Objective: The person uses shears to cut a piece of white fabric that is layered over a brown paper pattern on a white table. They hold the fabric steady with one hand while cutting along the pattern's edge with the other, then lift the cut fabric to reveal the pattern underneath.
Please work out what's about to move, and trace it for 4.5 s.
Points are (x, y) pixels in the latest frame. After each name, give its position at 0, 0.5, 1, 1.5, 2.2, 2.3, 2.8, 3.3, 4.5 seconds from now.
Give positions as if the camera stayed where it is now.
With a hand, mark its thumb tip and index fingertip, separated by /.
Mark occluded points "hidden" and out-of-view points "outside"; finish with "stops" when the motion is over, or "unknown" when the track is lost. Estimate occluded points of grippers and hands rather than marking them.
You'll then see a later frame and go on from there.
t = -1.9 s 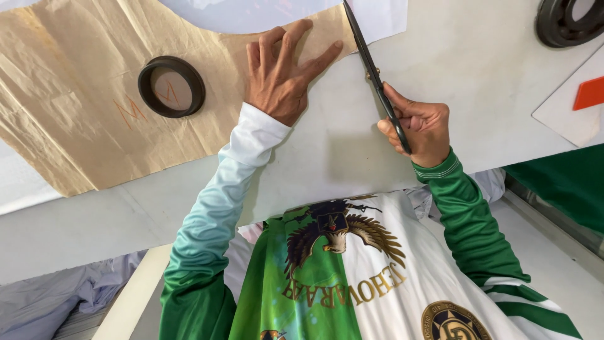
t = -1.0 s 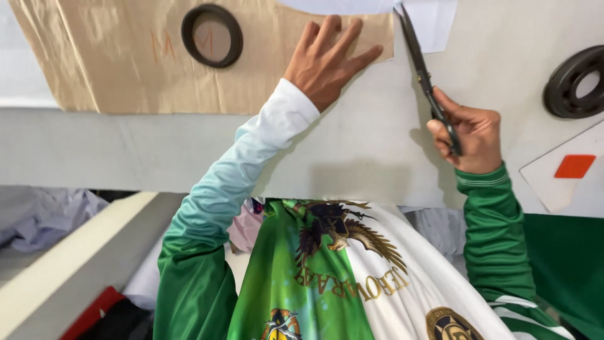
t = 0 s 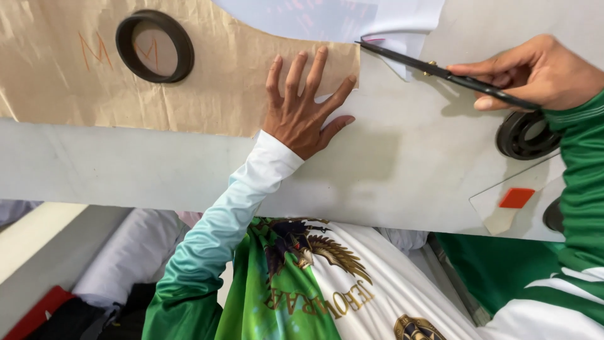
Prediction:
black tailor's shears: (434, 70) (432, 54) (433, 55) (429, 55) (419, 51) (417, 53) (410, 54) (408, 50) (391, 49)
left hand: (355, 114)/(352, 75) (354, 111)/(348, 76) (355, 110)/(350, 74) (354, 112)/(350, 75) (354, 112)/(349, 73) (355, 112)/(348, 73) (356, 109)/(350, 73) (354, 112)/(347, 73) (350, 116)/(339, 74)
right hand: (478, 110)/(453, 70) (482, 84)/(455, 47) (492, 90)/(456, 50) (486, 91)/(451, 50) (474, 90)/(438, 50) (471, 92)/(437, 50) (462, 93)/(430, 49) (458, 89)/(428, 45) (430, 90)/(406, 42)

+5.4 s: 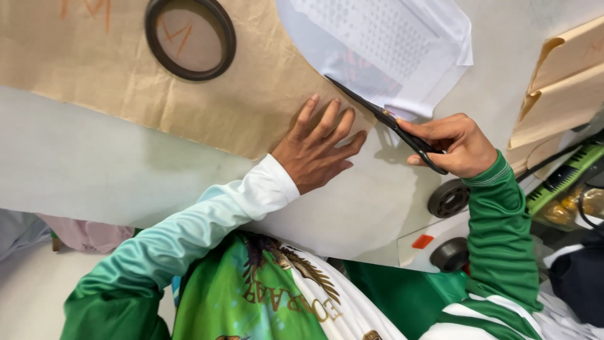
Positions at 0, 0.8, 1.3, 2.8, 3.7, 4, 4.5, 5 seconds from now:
black tailor's shears: (387, 118) (377, 118) (371, 114) (364, 117) (347, 111) (347, 112) (339, 108) (332, 103)
left hand: (347, 160)/(364, 130) (346, 161)/(363, 131) (346, 160)/(363, 129) (284, 83)/(279, 71) (271, 57)/(279, 62) (280, 64)/(273, 68) (251, 29)/(270, 52) (265, 51)/outside
right hand: (408, 162)/(401, 121) (395, 163)/(391, 120) (387, 161)/(383, 118) (379, 164)/(380, 122) (352, 163)/(359, 117) (352, 163)/(359, 119) (347, 158)/(352, 118) (335, 155)/(343, 111)

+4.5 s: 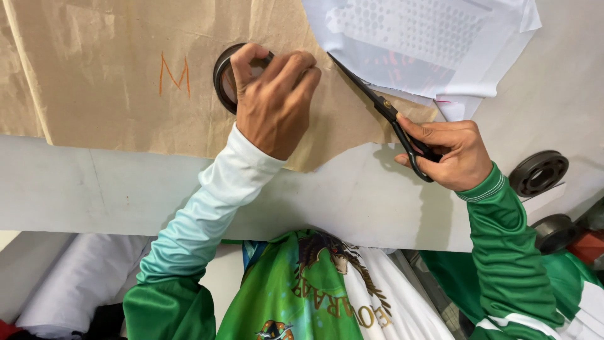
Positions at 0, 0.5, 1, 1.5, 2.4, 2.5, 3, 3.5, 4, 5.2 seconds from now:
black tailor's shears: (386, 109) (377, 106) (368, 105) (362, 107) (346, 105) (345, 104) (339, 102) (335, 95) (334, 87) (321, 63)
left hand: (292, 67)/(312, 82) (307, 76)/(294, 24) (307, 75)/outside (312, 77)/outside (305, 68)/outside (306, 71)/outside (314, 70)/outside (315, 75)/outside (311, 83)/(271, 12) (311, 73)/(269, 1)
right hand: (401, 156)/(400, 116) (389, 156)/(390, 113) (373, 157)/(381, 110) (364, 159)/(375, 114) (342, 156)/(358, 113) (342, 155)/(355, 114) (330, 156)/(350, 111) (324, 152)/(346, 106) (326, 142)/(342, 100) (308, 126)/(329, 78)

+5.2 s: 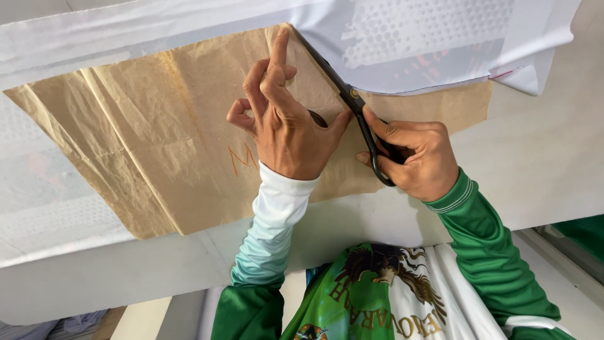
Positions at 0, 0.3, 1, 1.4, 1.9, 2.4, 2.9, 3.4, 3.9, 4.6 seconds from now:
black tailor's shears: (353, 98) (350, 98) (344, 91) (335, 82) (327, 74) (317, 74) (305, 73) (371, 94) (505, 195) (554, 181)
white fabric offcut: (444, 36) (444, 36) (444, 36) (444, 36) (444, 36) (444, 36) (444, 36) (444, 36) outside outside
left hand: (347, 109)/(291, 79) (348, 113)/(289, 75) (341, 113)/(295, 84) (329, 118)/(289, 79) (327, 115)/(290, 83) (327, 111)/(295, 79) (330, 105)/(291, 80) (343, 95)/(309, 53) outside (133, 337)/(150, 327)
right hand: (360, 156)/(365, 108) (358, 156)/(363, 105) (352, 150)/(355, 101) (355, 136)/(348, 95) (342, 125)/(338, 82) (333, 122)/(328, 79) (324, 111)/(315, 77) (383, 132)/(378, 92) (479, 233)/(504, 205) (541, 229)/(519, 198)

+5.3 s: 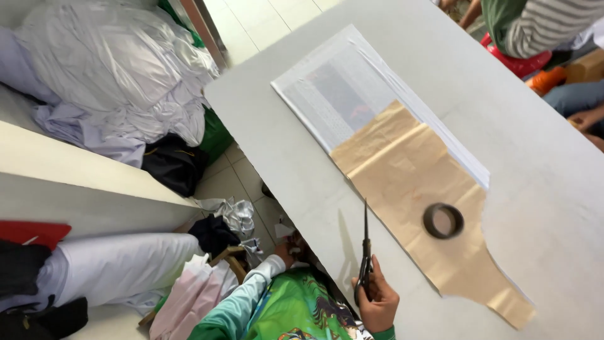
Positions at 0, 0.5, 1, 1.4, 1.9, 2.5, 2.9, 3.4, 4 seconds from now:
black tailor's shears: (366, 248) (349, 221) (347, 219) (343, 220) (344, 217) (348, 218) (345, 221) (342, 226) (347, 225)
left hand: (300, 257)/(302, 248) (267, 240)/(250, 240) (254, 234)/(251, 224) (259, 232)/(260, 227) (275, 223)/(269, 235) (257, 191)/(248, 191) (257, 190)/(259, 182) (238, 147)/(237, 139) (277, 114)/(275, 126)
right hand: (354, 281)/(378, 256) (339, 253)/(356, 232) (339, 251)/(354, 229) (339, 253)/(350, 231) (338, 249)/(351, 228) (344, 250)/(352, 228) (343, 251)/(351, 229) (345, 258)/(349, 235) (345, 255)/(355, 229)

